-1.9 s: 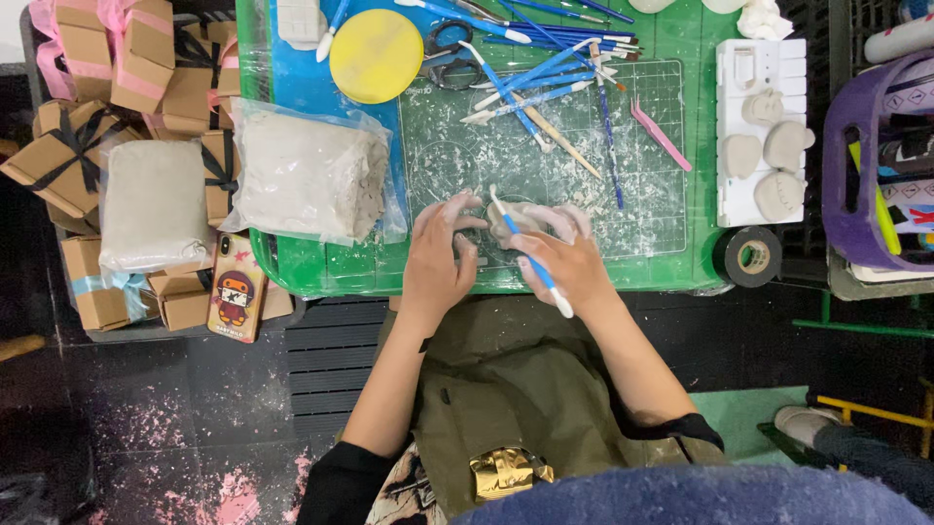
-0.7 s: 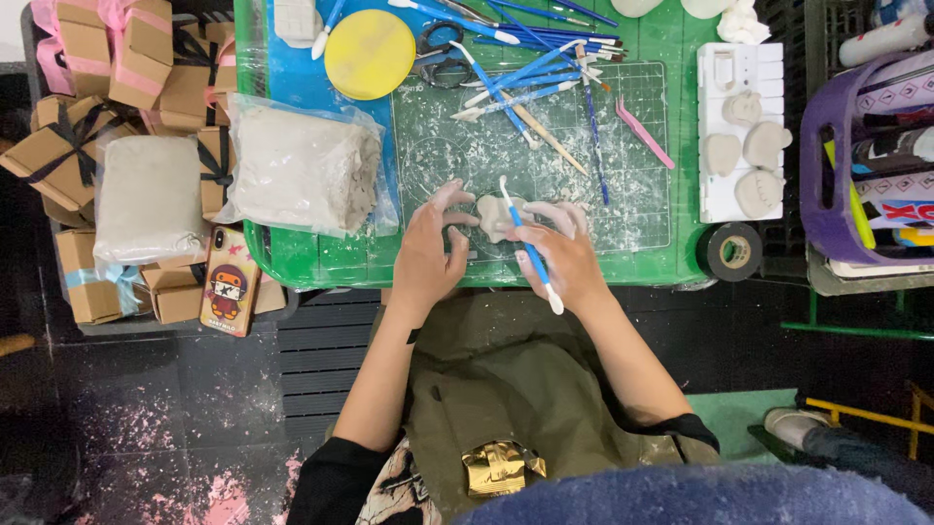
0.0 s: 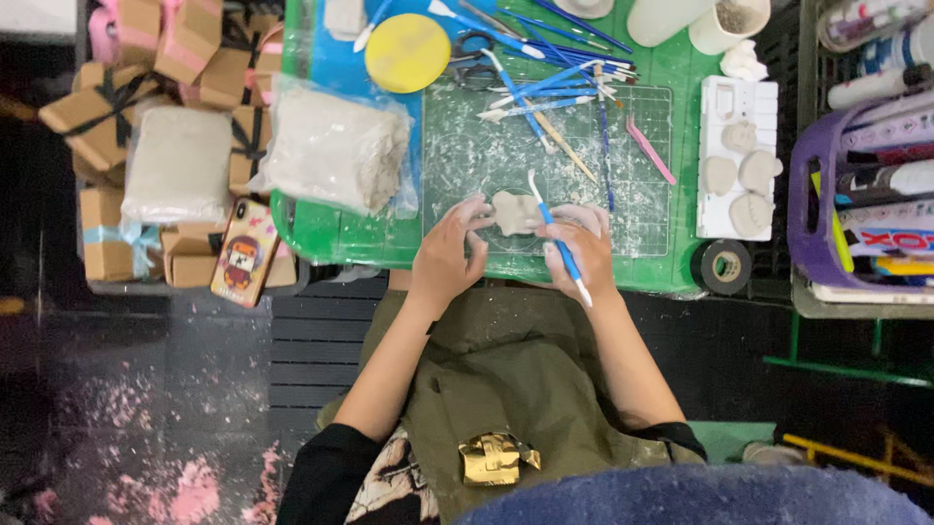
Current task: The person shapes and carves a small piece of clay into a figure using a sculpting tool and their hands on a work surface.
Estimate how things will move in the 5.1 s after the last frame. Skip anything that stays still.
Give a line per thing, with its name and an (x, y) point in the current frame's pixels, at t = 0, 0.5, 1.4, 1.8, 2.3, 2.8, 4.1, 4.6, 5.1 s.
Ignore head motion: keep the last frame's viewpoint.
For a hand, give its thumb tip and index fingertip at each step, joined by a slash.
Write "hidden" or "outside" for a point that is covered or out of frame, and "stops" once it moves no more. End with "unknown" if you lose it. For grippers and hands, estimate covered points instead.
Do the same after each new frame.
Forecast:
blue sculpting tool with white tips: (560, 242) (602, 222) (556, 228) (578, 225) (582, 216) (569, 248) (528, 264) stops
right hand: (548, 242)/(549, 232) (577, 215)/(581, 212) (524, 230)/(527, 223) (548, 221)/(545, 219) (551, 217)/(546, 214) (548, 231)/(533, 220) (517, 253)/(516, 247) stops

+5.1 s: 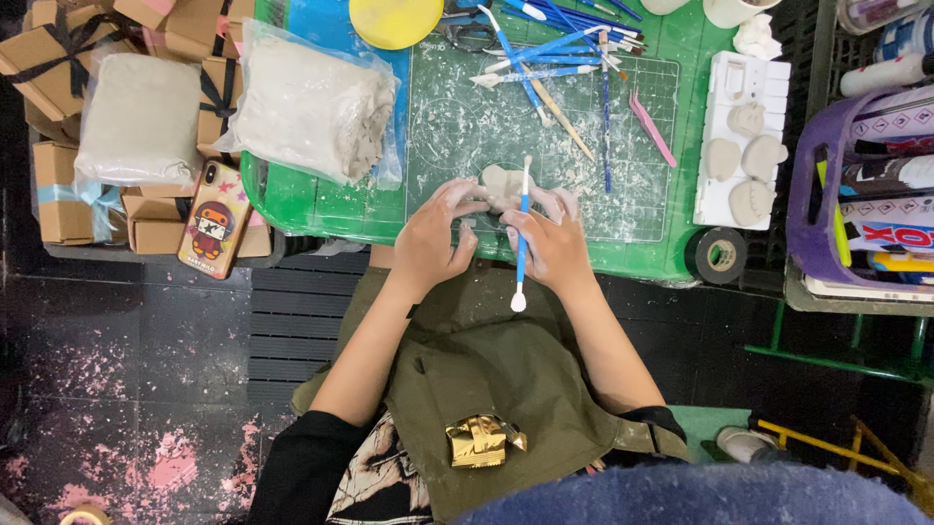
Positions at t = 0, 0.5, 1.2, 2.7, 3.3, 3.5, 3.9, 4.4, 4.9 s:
blue sculpting tool with white tips: (522, 236) (552, 236) (571, 245) (562, 129) stops
left hand: (465, 224)/(468, 185) (461, 220)/(460, 178) (453, 200)/(450, 158) (487, 223)/(474, 187) (485, 219)/(476, 190) stops
right hand: (510, 226)/(509, 217) (542, 213)/(540, 211) (554, 222)/(556, 218) (550, 217)/(524, 188) (526, 220)/(509, 193) (514, 207)/(506, 172) (513, 212)/(501, 186) (527, 214)/(523, 204) (511, 208)/(503, 175)

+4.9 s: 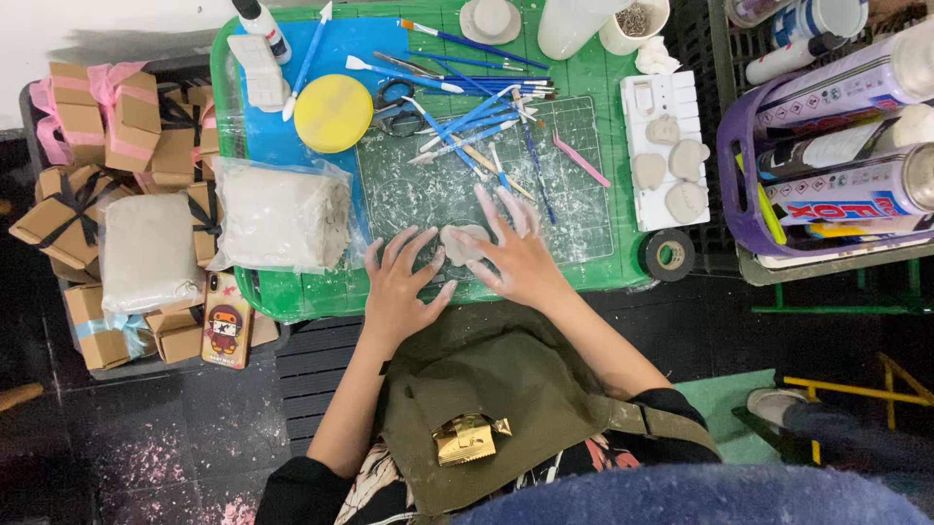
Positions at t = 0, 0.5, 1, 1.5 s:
left hand: (450, 284)/(441, 260) (447, 277)/(438, 252) (449, 278)/(437, 249) (458, 279)/(428, 238)
right hand: (471, 266)/(456, 240) (469, 271)/(461, 258) (474, 260)/(464, 236) (501, 262)/(508, 255)

